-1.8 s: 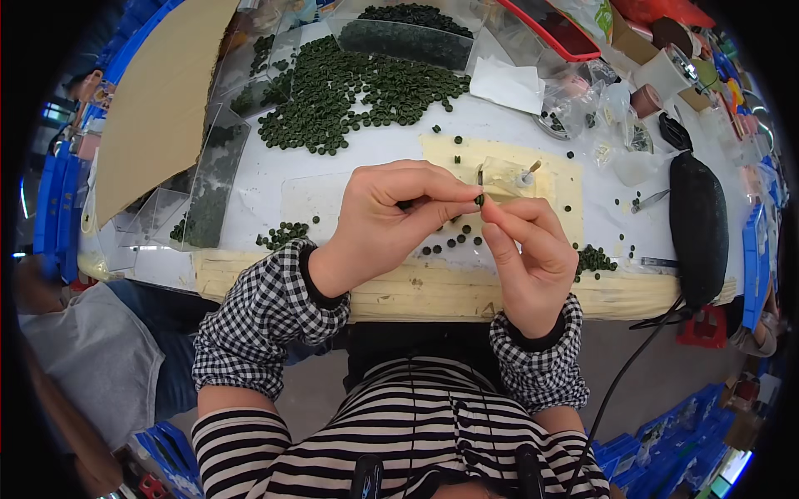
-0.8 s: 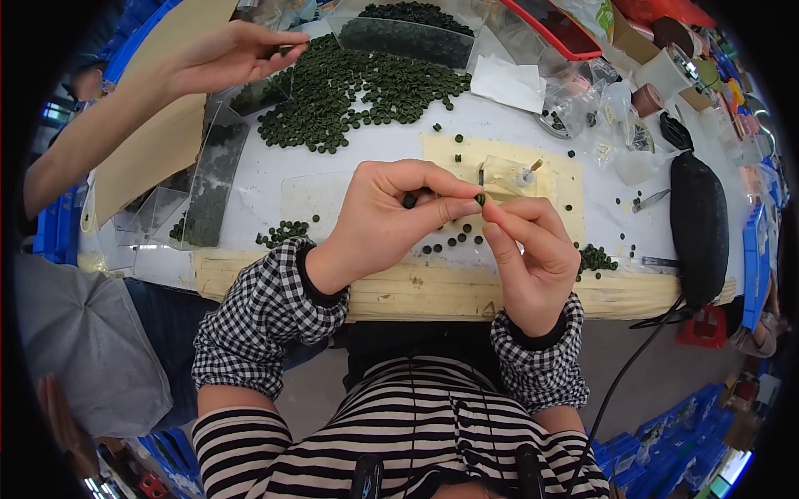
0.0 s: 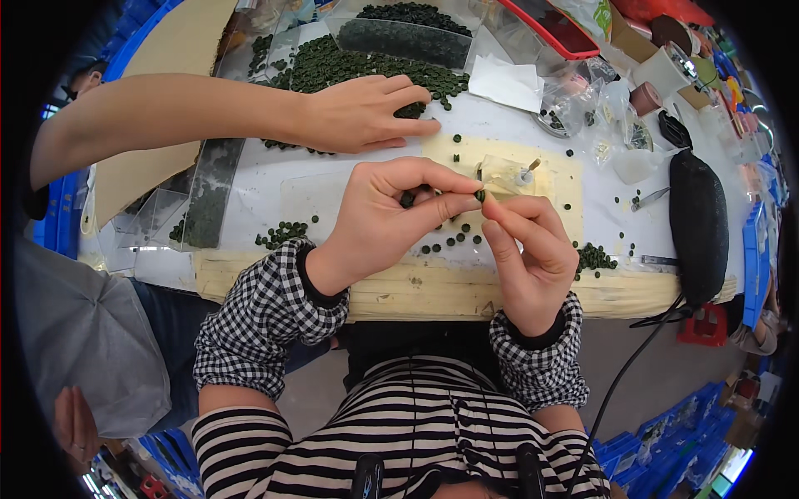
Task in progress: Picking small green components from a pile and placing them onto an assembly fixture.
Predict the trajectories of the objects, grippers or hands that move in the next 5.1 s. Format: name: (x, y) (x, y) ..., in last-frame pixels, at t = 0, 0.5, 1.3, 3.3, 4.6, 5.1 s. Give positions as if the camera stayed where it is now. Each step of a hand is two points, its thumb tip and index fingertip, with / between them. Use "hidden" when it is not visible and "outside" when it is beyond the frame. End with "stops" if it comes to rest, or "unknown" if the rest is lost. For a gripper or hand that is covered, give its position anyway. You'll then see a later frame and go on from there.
small cluster of green components: hidden hidden hidden hidden (427, 236) (408, 225)
left hand: (459, 211)/(468, 192) (460, 210)/(471, 190) (459, 213)/(472, 194) (463, 218)/(468, 198) (379, 115)/(406, 116) (391, 116)/(412, 106)

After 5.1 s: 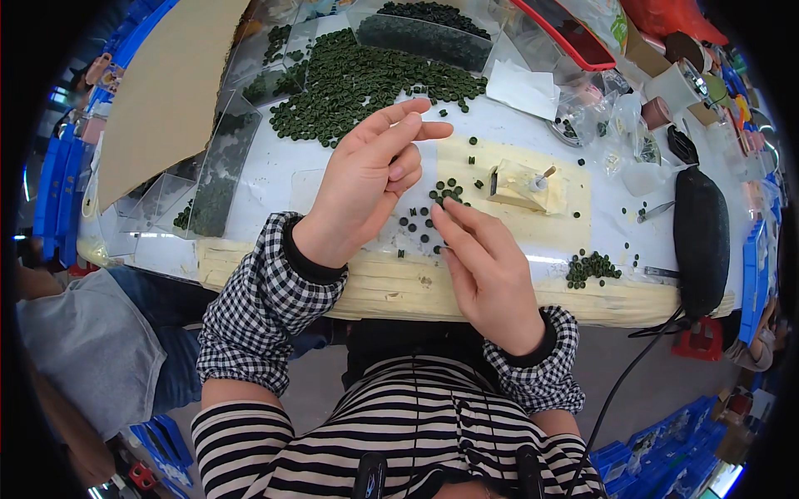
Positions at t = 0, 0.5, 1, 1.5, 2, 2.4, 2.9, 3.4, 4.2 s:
handful of green components: hidden hidden hidden hidden hidden (407, 209) (425, 234) hidden hidden
small cluster of green components: (421, 225) (402, 213) hidden hidden hidden hidden hidden hidden hidden
left hand: (410, 114)/(430, 106) (378, 89)/(393, 91) (348, 77)/(367, 69) (313, 66)/(336, 57) (364, 84)/(385, 81) (438, 152)/(464, 175) (461, 167)/(483, 208) (475, 181)/(489, 209) (481, 195)/(497, 195)
right hand: (450, 249)/(445, 216) (424, 262)/(408, 239) (455, 263)/(455, 247) (333, 267)/(326, 233) (439, 275)/(427, 244) (475, 250)/(460, 218) (453, 241)/(443, 196) (498, 213)/(492, 183) (503, 200)/(511, 195)

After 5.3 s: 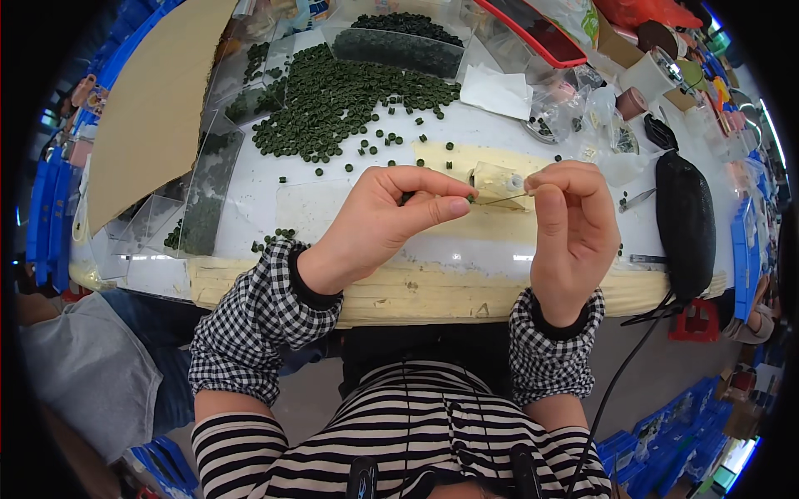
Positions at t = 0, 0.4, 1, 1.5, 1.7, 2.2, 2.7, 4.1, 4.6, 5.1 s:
small green component: (471, 198) (474, 202) (473, 194) (457, 172) (456, 172) (458, 179) (468, 193) (479, 205) (472, 203) (470, 201)
thin wire piece: (502, 200) (499, 199) (528, 178) hidden hidden hidden hidden hidden hidden hidden
left hand: (463, 206)/(472, 195) (462, 212)/(470, 201) (460, 202)/(469, 196) (442, 177)/(459, 176) (442, 179)/(458, 176) (443, 180)/(458, 177) (459, 201)/(466, 193) (460, 219)/(468, 202) (456, 214)/(467, 192) (452, 212)/(464, 192)
right hand: (538, 186)/(543, 182) (528, 178)/(520, 175) (546, 166)/(553, 169) (590, 216)/(595, 214) (575, 228)/(583, 227) (568, 225)/(575, 222) (567, 230)/(572, 225) (484, 221)/(486, 205) (480, 226)/(479, 203) (477, 234)/(475, 205)

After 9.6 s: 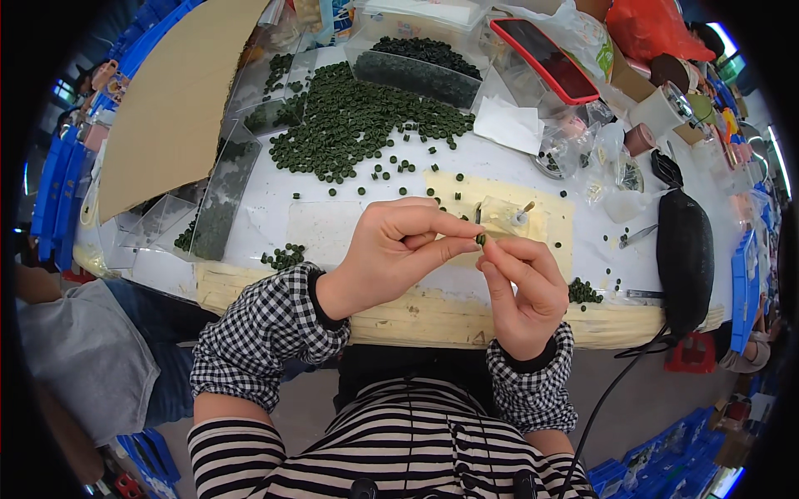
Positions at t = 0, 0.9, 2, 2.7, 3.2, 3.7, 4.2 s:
small green component: (481, 238) (478, 240) (474, 231) (473, 227) (472, 224) (475, 223) (481, 235)
left hand: (464, 249)/(477, 228) (464, 249)/(478, 230) (463, 243)/(457, 234) (465, 233)/(458, 232) (463, 229)/(458, 231) (460, 232)/(468, 216) (460, 247)/(474, 225)
right hand: (482, 266)/(486, 242) (481, 268)/(484, 241) (483, 258)/(485, 229) (483, 253)/(481, 224) (482, 252)/(480, 223) (483, 258)/(483, 228) (484, 267)/(485, 237)

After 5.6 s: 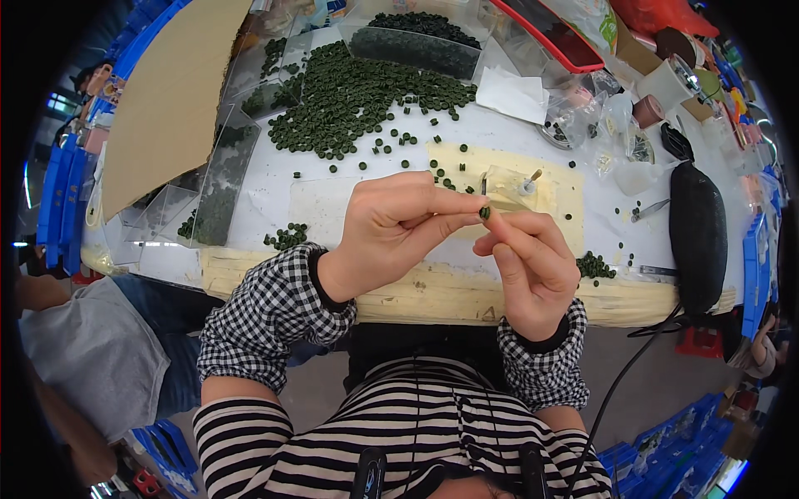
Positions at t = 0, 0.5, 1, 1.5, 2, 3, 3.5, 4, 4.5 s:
small green component: (484, 212) (461, 208) hidden hidden hidden hidden hidden hidden hidden
small green component: hidden hidden hidden hidden (445, 236) (474, 201) (484, 215) (479, 209) (476, 204)
handful of green components: hidden hidden (386, 170) (414, 182) (430, 250) hidden hidden hidden hidden
thin wire piece: hidden hidden hidden hidden hidden (489, 208) (516, 200) (543, 193) (571, 186)
right hand: (493, 245)/(487, 213) (504, 233)/(504, 201) (509, 231)/(506, 201) (533, 221)/(536, 196) (467, 245)/(464, 227) (500, 219)/(510, 213) (490, 222)/(498, 217) (535, 204)/(540, 189) (577, 187)/(584, 181)

